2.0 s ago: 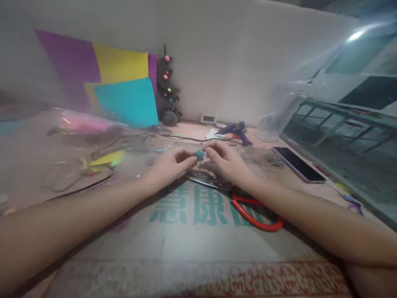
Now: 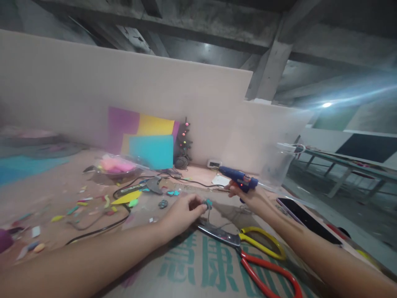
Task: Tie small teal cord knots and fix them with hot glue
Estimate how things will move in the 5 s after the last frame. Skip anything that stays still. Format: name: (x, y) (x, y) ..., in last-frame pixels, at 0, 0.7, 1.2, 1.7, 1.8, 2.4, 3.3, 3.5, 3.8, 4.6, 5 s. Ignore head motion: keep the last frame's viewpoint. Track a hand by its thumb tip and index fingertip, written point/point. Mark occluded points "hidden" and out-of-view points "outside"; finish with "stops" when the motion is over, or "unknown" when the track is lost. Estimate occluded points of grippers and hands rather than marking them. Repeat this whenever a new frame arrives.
dark blue hot glue gun: (239, 177) (241, 202) (240, 203) (238, 203) (238, 204) (235, 207) stops
right hand: (232, 184)/(229, 187) (231, 206)/(228, 209) (230, 208)/(227, 209) (230, 207)/(228, 213) (229, 208)/(227, 212) (226, 209)/(229, 213) (225, 210)/(230, 214) (224, 210)/(230, 214) (225, 210)/(230, 213) stops

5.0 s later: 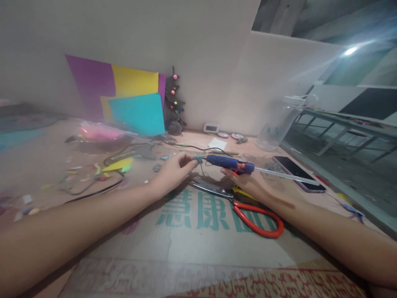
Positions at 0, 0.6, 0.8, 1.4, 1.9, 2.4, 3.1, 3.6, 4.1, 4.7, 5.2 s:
dark blue hot glue gun: (230, 164) (230, 164) (231, 164) (230, 164) (230, 165) (230, 164) (240, 153) (234, 134) (232, 138) stops
right hand: (221, 168)/(224, 169) (221, 168)/(226, 171) (221, 168)/(225, 170) (221, 168)/(224, 169) (221, 169)/(225, 171) (221, 168)/(226, 170) (232, 155)/(228, 165) (230, 140)/(235, 142) (233, 145)/(241, 148) (203, 173)/(203, 163) (203, 171)/(209, 163)

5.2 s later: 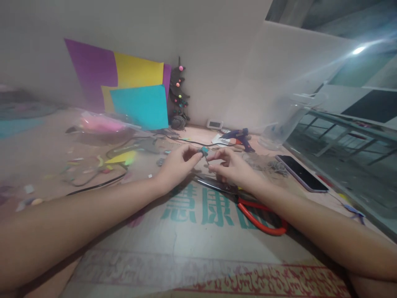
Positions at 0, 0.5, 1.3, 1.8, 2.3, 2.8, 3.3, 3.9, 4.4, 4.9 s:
small teal cord knot: (205, 151) (204, 151) (205, 152) (204, 152) (206, 155) (208, 158) stops
left hand: (201, 155)/(199, 157) (202, 155)/(199, 158) (202, 156)/(199, 158) (202, 155)/(199, 158) (204, 158)/(200, 161) (206, 161)/(201, 165) (208, 164)/(203, 168) stops
right hand: (208, 167)/(214, 159) (212, 165)/(211, 165) (212, 158)/(208, 157) (215, 159)/(212, 154) (216, 160)/(210, 160) (215, 159)/(215, 164) (214, 159)/(213, 163) (216, 159)/(213, 163) (216, 162)/(214, 159) (215, 164)/(212, 160)

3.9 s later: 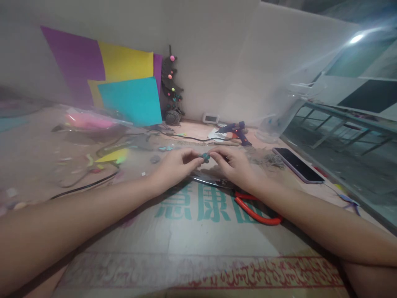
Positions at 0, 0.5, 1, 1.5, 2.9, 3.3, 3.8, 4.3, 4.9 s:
right hand: (211, 154)/(208, 158) (211, 157)/(210, 154) (210, 159)/(207, 156) (210, 159)/(206, 152) (204, 167)/(206, 154) (209, 160)/(208, 162) (210, 155)/(211, 162) (210, 156)/(211, 164) (206, 159)/(208, 164)

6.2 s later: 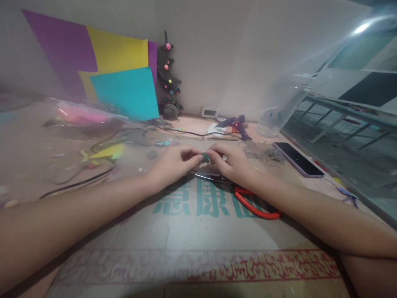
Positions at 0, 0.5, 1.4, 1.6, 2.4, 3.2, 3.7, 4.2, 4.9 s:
right hand: (208, 152)/(210, 162) (209, 152)/(209, 152) (214, 142)/(211, 152) (228, 132)/(219, 139) (217, 142)/(217, 143) (216, 146)/(209, 139) (210, 144)/(208, 139) (203, 153)/(199, 149) (201, 153)/(204, 155)

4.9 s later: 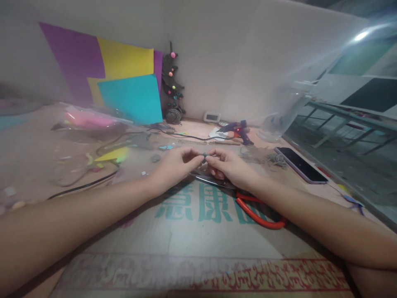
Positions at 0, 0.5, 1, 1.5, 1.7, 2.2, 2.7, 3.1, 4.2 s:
left hand: (204, 158)/(203, 162) (205, 157)/(203, 160) (204, 158)/(202, 159) (205, 156)/(201, 161) (205, 158)/(200, 163) (194, 144)/(199, 151) (198, 153)/(196, 151) (191, 150)/(195, 149) (193, 158)/(195, 153)

